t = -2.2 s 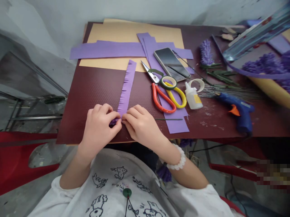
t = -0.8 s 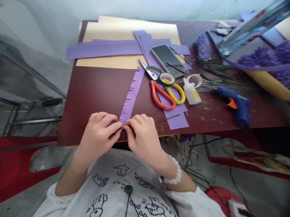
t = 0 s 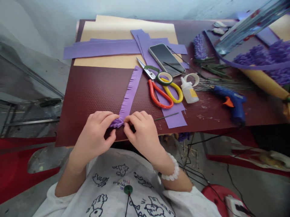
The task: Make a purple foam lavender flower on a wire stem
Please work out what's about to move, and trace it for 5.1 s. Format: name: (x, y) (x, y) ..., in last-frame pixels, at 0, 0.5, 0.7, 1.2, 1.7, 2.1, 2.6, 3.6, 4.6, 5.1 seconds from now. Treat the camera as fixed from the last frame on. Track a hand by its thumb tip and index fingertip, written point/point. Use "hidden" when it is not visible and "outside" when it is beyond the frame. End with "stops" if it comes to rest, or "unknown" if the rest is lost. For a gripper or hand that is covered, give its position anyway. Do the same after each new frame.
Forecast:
purple foam lavender flower with fringed strip on a wire stem: (119, 122) (119, 124) (118, 125) (117, 128) (119, 126) (121, 128) (120, 130) (126, 135) (124, 139) (124, 134)
left hand: (111, 128)/(118, 118) (110, 126)/(117, 124) (109, 129)/(116, 121) (114, 132)/(118, 123) (113, 128)/(118, 125) (116, 129)/(120, 128) (118, 130)/(118, 128) (120, 137)/(124, 135) (123, 134)/(127, 133) (125, 137)/(125, 129)
right hand: (126, 123)/(125, 125) (125, 124)/(123, 123) (125, 125)/(121, 125) (128, 129)/(123, 130) (137, 128)/(136, 121) (126, 126)/(128, 131) (124, 131)/(121, 126) (129, 140)/(128, 139) (128, 134)/(128, 134) (129, 135)/(126, 130)

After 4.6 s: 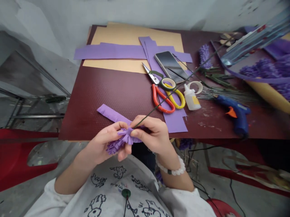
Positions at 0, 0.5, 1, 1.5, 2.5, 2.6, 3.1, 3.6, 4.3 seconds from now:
purple foam lavender flower with fringed strip on a wire stem: (124, 136) (125, 132) (125, 138) (125, 130) (124, 134) (125, 131) (125, 129) (126, 130) (126, 132)
left hand: (123, 131)/(127, 132) (126, 135)/(126, 128) (124, 137)/(127, 141) (123, 137)/(127, 127) (118, 127)/(129, 138) (115, 135)/(122, 126) (120, 133)/(122, 125) (125, 140)/(125, 127) (121, 135)/(125, 128)
right hand: (128, 132)/(128, 132) (130, 133)/(127, 128) (129, 137)/(126, 133) (126, 131)/(126, 129) (131, 128)/(134, 129) (131, 123)/(134, 126) (130, 127)/(131, 126) (132, 124)/(133, 128) (131, 134)/(129, 129)

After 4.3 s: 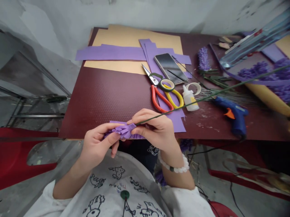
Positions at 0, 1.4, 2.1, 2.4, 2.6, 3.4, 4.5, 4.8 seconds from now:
purple foam lavender flower with fringed strip on a wire stem: (124, 131) (124, 129) (126, 138) (124, 130) (126, 129) (124, 128) (124, 129) (127, 138)
left hand: (120, 133)/(123, 127) (119, 133)/(121, 123) (118, 135)/(128, 143) (128, 142)/(121, 122) (124, 134)/(124, 128) (126, 138)/(121, 121) (124, 136)/(123, 127) (121, 140)/(129, 146)
right hand: (129, 132)/(127, 127) (129, 131)/(129, 131) (132, 132)/(132, 131) (130, 123)/(133, 126) (131, 125)/(131, 125) (128, 119)/(130, 122) (129, 127)/(129, 124) (133, 134)/(129, 129)

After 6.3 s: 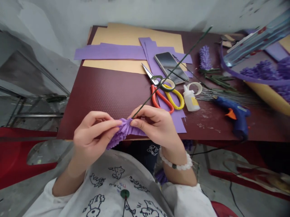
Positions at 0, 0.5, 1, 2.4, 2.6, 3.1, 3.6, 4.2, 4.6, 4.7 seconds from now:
purple foam lavender flower with fringed strip on a wire stem: (123, 129) (122, 130) (125, 127) (124, 129) (125, 130) (125, 141) (126, 132) (123, 131) stops
left hand: (115, 129)/(121, 120) (110, 124)/(114, 123) (117, 126)/(114, 107) (128, 137)/(125, 121) (124, 134)/(127, 128) (120, 136)/(132, 141) (128, 138)/(129, 129) (131, 140)/(124, 118) (123, 132)/(126, 123) (124, 133)/(125, 125)
right hand: (129, 121)/(131, 124) (128, 123)/(129, 125) (128, 121)/(129, 122) (127, 123)/(130, 126) (129, 128)/(128, 127) (132, 132)/(131, 132) (133, 126)/(129, 125) (129, 121)/(130, 123) (128, 125)/(127, 124) (130, 127)/(128, 126)

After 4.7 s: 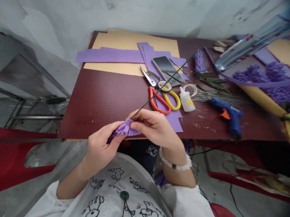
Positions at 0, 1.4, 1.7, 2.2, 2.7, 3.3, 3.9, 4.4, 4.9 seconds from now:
purple foam lavender flower with fringed strip on a wire stem: (124, 128) (123, 133) (122, 137) (123, 129) (122, 138) (121, 129) (112, 135) (46, 41) (126, 94)
left hand: (123, 132)/(124, 124) (123, 132)/(124, 129) (119, 129)/(129, 136) (124, 136)/(125, 121) (121, 133)/(130, 141) (121, 132)/(125, 120) (123, 128)/(125, 111) (92, 64)/(104, 63) (131, 116)/(127, 120)
right hand: (129, 125)/(127, 124) (129, 127)/(126, 123) (130, 127)/(129, 125) (129, 124)/(129, 120) (131, 129)/(129, 127) (124, 124)/(126, 122) (125, 119)/(125, 122) (109, 79)/(128, 107) (132, 83)/(128, 94)

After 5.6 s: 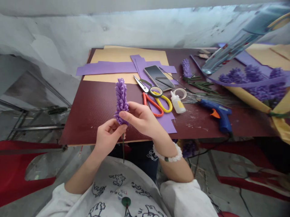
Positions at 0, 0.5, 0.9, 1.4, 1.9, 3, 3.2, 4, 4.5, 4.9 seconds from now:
purple foam lavender flower with fringed strip on a wire stem: (121, 105) (129, 107) (125, 108) (114, 131) (116, 137) (121, 111) (124, 107) (131, 98) (134, 105) (135, 103)
left hand: (128, 124)/(123, 129) (123, 133)/(126, 139) (123, 134)/(125, 141) (104, 117)/(108, 105) (107, 118)/(104, 114) (124, 119)/(121, 110) (127, 113)/(118, 115) (126, 103)/(122, 110) (123, 111)/(121, 113) (123, 105)/(120, 105)
right hand: (119, 114)/(120, 115) (128, 113)/(121, 116) (124, 120)/(117, 122) (118, 139)/(118, 146) (119, 148)/(121, 154) (131, 113)/(132, 113) (132, 106)/(131, 108) (139, 100)/(133, 95) (141, 94)/(137, 91) (136, 103)/(133, 94)

